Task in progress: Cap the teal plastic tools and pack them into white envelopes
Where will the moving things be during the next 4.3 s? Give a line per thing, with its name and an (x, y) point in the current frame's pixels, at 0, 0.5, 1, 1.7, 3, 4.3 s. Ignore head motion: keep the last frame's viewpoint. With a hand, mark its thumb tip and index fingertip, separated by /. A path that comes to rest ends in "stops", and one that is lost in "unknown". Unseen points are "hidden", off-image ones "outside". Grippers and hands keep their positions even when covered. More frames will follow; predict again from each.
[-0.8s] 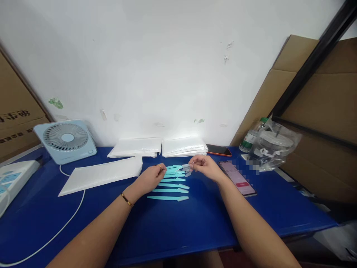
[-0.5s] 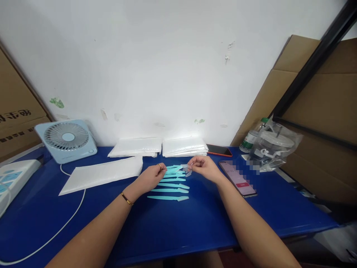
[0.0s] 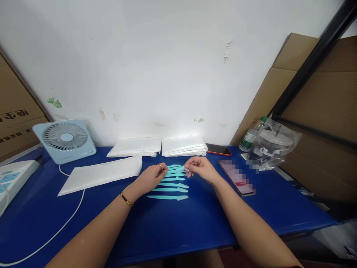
teal plastic tool: (175, 169) (171, 188) (171, 188) (171, 188) hidden hidden
clear plastic cap: (185, 169) (181, 188) (181, 188) (181, 188) hidden hidden
teal plastic tool: hidden (172, 175) (172, 169) (171, 169) (174, 188) (176, 189)
clear plastic cap: hidden hidden (188, 164) (182, 168) (187, 190) (188, 192)
clear plastic cap: hidden hidden hidden hidden (192, 162) (186, 171)
left hand: (168, 170)/(166, 175) (165, 179)/(165, 179) (165, 173)/(163, 175) (166, 174)/(163, 176) (169, 183)/(166, 185) (162, 172)/(161, 174)

